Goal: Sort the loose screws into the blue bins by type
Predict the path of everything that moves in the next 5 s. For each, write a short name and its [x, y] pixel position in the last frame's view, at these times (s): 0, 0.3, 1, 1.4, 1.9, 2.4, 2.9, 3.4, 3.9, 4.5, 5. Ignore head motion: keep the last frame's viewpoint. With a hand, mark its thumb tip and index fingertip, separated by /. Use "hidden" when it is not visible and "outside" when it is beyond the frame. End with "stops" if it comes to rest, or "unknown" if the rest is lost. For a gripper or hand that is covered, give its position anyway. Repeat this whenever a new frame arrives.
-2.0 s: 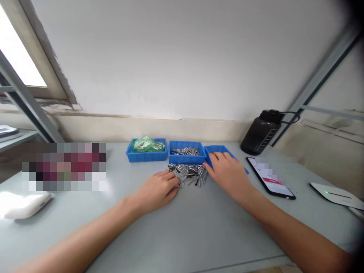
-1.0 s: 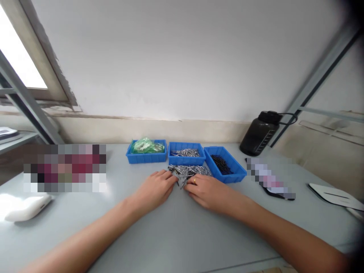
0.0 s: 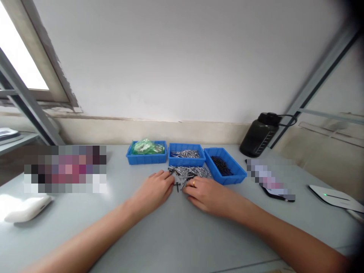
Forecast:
left hand: [172, 183]/[171, 186] [172, 182]/[170, 184] [172, 177]/[173, 179] [177, 181]/[178, 183] [180, 185]/[179, 186] [180, 186]/[179, 189] [180, 186]/[178, 189] [179, 186]/[178, 189] [180, 186]/[178, 188] [179, 185]/[177, 189] [180, 188]/[177, 192]
right hand: [189, 197]/[188, 197] [189, 197]/[186, 196] [189, 194]/[185, 191] [189, 186]/[188, 183] [188, 187]/[189, 188] stops

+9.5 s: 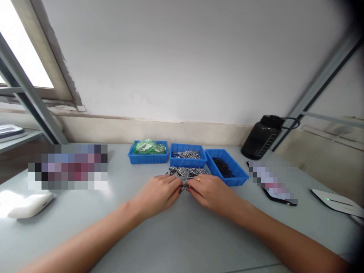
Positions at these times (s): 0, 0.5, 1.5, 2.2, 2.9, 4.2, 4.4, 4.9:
black screw: [185, 186] [184, 186] [185, 187] [185, 187] [186, 185] [189, 179] [186, 184] hidden
left hand: [180, 188]/[177, 192] [180, 188]/[177, 192] [180, 188]/[177, 192] [180, 189]/[178, 192] [182, 188]/[182, 189] [181, 182]/[182, 182] [180, 182]/[182, 183] [179, 184]/[181, 174]
right hand: [190, 189]/[191, 190] [189, 189]/[189, 190] [189, 189]/[189, 190] [189, 189]/[189, 189] [188, 190]/[189, 191] [192, 183]/[189, 181] [190, 190]/[186, 186] [205, 168]/[207, 168]

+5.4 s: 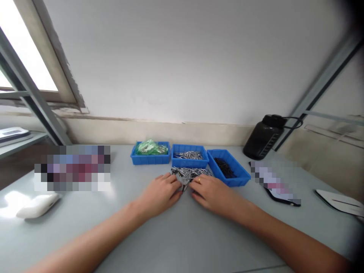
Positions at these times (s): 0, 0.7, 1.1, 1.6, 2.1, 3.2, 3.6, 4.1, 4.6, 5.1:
silver screw: hidden hidden [187, 194] [188, 196] [190, 189] [187, 185] [191, 179] [188, 185] [187, 186] [188, 183]
left hand: [181, 190]/[180, 190] [181, 191]/[180, 192] [186, 197]/[184, 195] [187, 197]/[184, 200] [187, 192]/[184, 196] [185, 188]/[181, 191] [183, 184]/[182, 185] [185, 187]/[184, 187] [184, 186]/[181, 189] [183, 185]/[186, 184]
right hand: [194, 190]/[191, 188] [199, 187]/[196, 191] [194, 198]/[192, 200] [195, 199]/[193, 202] [196, 192]/[193, 194] [193, 189]/[191, 189] [194, 183]/[194, 186] [194, 187]/[195, 192] [192, 188]/[190, 189] [191, 186]/[194, 189]

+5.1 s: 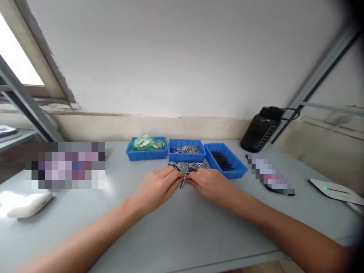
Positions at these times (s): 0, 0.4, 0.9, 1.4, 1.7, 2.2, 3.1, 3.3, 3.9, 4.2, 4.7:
left hand: [180, 181]/[183, 180] [183, 185]/[186, 182] [182, 184]/[180, 184] [178, 178]/[181, 177] [176, 177]/[179, 176] [177, 178]/[180, 179] [179, 183]/[179, 187] [179, 184]/[178, 188] [176, 180]/[177, 182] [175, 175]/[175, 177] [176, 175]/[176, 177]
right hand: [188, 182]/[192, 185] [187, 184]/[191, 187] [187, 185]/[186, 184] [191, 175]/[190, 176] [190, 181]/[187, 180] [189, 186]/[187, 187] [189, 187]/[188, 189] [189, 187]/[188, 190] [189, 187]/[186, 187] stops

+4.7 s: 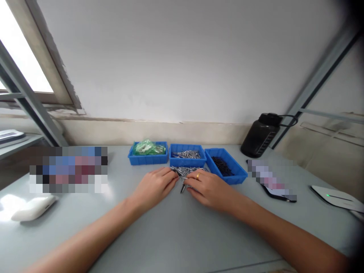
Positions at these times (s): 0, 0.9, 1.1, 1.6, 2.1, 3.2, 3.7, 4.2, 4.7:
silver screw: [184, 180] [184, 182] [185, 179] [193, 154] hidden hidden hidden hidden hidden
left hand: [177, 179]/[177, 181] [174, 177]/[175, 174] [173, 180]/[173, 178] [174, 184]/[173, 185] [176, 186]/[174, 187] [179, 187]/[179, 185] [176, 184]/[174, 186] stops
right hand: [190, 188]/[186, 188] [191, 190]/[185, 188] [191, 186]/[186, 182] [196, 172]/[193, 160] [191, 188]/[190, 187] [188, 193]/[183, 188] stops

